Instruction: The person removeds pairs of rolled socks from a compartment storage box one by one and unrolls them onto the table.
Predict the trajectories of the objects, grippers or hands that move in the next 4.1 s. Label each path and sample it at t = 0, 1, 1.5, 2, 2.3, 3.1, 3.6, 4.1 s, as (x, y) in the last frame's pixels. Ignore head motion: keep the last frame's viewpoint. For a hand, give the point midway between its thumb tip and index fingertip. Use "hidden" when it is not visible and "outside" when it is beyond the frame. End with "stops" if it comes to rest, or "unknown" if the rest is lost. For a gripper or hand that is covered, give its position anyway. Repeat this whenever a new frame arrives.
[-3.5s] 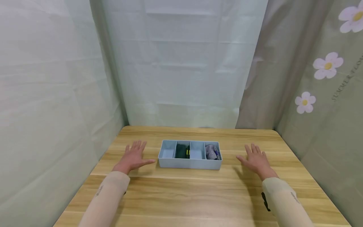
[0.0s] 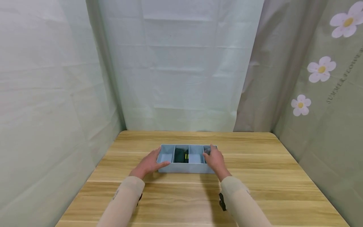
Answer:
gray sock with blue logo: (208, 152) (208, 152) (208, 151) (208, 152) (208, 152) (208, 149) (211, 145) (216, 143)
left hand: (158, 155) (158, 155) (158, 156) (158, 156) (158, 156) (158, 156) (165, 150) (181, 146)
right hand: (202, 149) (202, 156) (203, 158) (203, 159) (203, 158) (204, 150) (208, 145) (213, 143)

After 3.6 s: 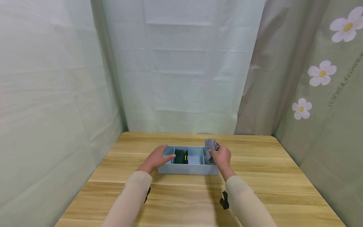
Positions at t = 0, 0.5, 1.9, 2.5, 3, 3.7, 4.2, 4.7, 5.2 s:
gray sock with blue logo: (210, 147) (215, 144) (211, 150) (214, 155) (226, 159) (239, 168) (237, 178) (236, 178) (234, 178)
left hand: (165, 151) (180, 147) (202, 150) (205, 151) (213, 154) (213, 161) (214, 170) (216, 177) (221, 178)
right hand: (208, 147) (213, 144) (213, 143) (213, 151) (224, 153) (238, 162) (237, 172) (237, 172) (232, 176)

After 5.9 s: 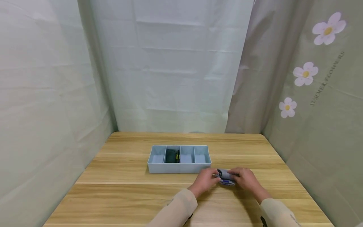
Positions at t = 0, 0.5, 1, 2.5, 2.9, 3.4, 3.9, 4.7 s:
left hand: (214, 178) (214, 181) (215, 183) stops
right hand: (224, 175) (224, 173) (224, 172) (223, 170) (224, 166) (224, 166) (224, 168) (225, 160)

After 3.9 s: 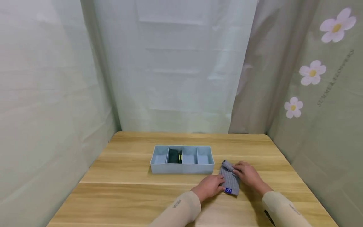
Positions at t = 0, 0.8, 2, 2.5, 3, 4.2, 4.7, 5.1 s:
gray sock with blue logo: (230, 178) (230, 176) (230, 173) (230, 174) (231, 175) (232, 177) (236, 178) (238, 180)
right hand: (227, 168) (228, 161) (229, 158) (230, 157) (231, 156) (234, 162) (236, 165) (242, 171)

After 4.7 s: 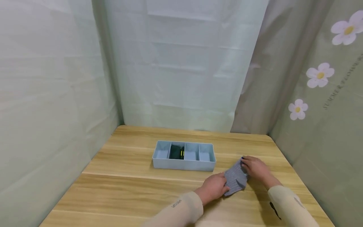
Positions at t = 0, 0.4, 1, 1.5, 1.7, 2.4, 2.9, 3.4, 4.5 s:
gray sock with blue logo: (237, 177) (239, 179) (243, 182) (245, 182) (247, 182) (243, 180) (244, 180) (242, 180) (238, 178)
left hand: (220, 187) (221, 189) (221, 187) (217, 181) (218, 180) (218, 179) (218, 175) (226, 184) (228, 185)
right hand: (237, 164) (242, 170) (252, 177) (256, 180) (256, 179) (250, 183) (250, 184) (249, 186) (239, 186)

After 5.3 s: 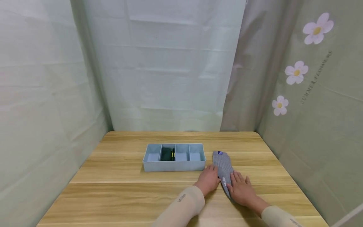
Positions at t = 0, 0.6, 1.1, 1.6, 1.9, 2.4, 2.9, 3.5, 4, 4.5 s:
gray sock with blue logo: (225, 172) (223, 173) (225, 175) (224, 175) (224, 175) (225, 174) (227, 174) (231, 175) (238, 176) (249, 177)
left hand: (212, 175) (208, 176) (206, 177) (206, 178) (206, 178) (206, 178) (210, 178) (212, 180) (215, 182) (215, 182)
right hand: (224, 180) (223, 175) (225, 169) (224, 169) (224, 169) (225, 168) (226, 168) (231, 169) (240, 170) (247, 169)

